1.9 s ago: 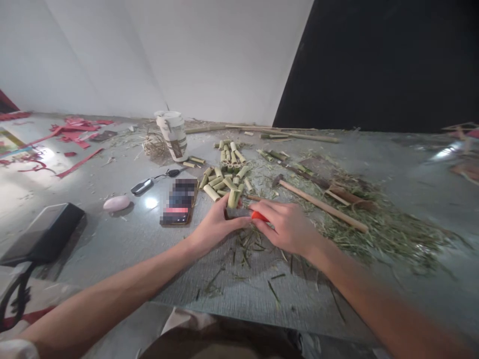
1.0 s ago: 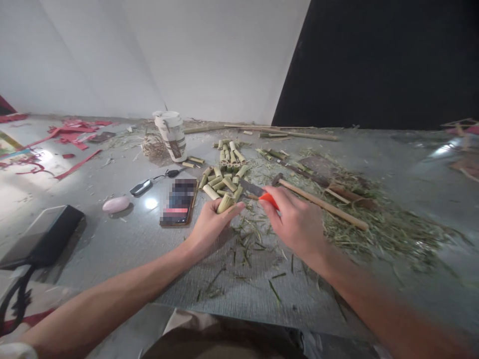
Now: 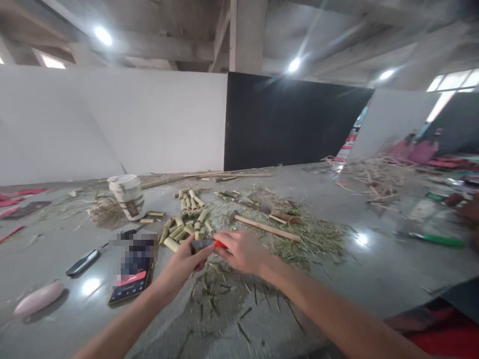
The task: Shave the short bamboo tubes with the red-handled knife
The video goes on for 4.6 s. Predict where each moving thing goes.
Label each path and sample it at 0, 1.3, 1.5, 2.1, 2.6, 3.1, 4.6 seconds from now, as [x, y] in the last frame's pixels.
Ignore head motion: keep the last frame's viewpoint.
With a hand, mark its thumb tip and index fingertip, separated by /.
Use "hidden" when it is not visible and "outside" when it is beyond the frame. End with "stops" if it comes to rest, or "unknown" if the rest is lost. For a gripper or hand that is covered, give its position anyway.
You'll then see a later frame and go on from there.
red-handled knife: [213, 243] [217, 240] [215, 240] [217, 239] [217, 230] [217, 237] [215, 239]
right hand: [218, 249]/[216, 244] [221, 245]/[217, 237] [219, 243]/[216, 234] [220, 247]/[216, 238] [221, 238]/[218, 227] [220, 242]/[217, 233] [219, 246]/[214, 236]

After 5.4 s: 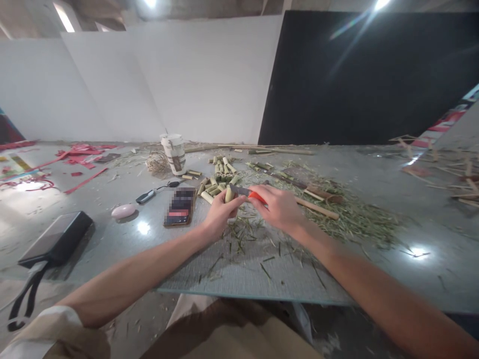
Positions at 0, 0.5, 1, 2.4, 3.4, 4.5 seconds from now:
red-handled knife: [249, 193] [247, 197] [248, 195] [252, 190] [258, 184] [252, 191]
short bamboo tube: [229, 194] [229, 196] [229, 196] [234, 190] [234, 187] [244, 199]
left hand: [248, 197]/[234, 203] [248, 196]/[235, 203] [247, 196]/[236, 200] [245, 198]/[240, 195] [243, 192]/[242, 195] [250, 209]/[248, 197]
right hand: [252, 198]/[248, 190] [249, 202]/[246, 194] [250, 200]/[247, 192] [253, 196]/[252, 192] [258, 188]/[257, 186] [248, 198]/[248, 193]

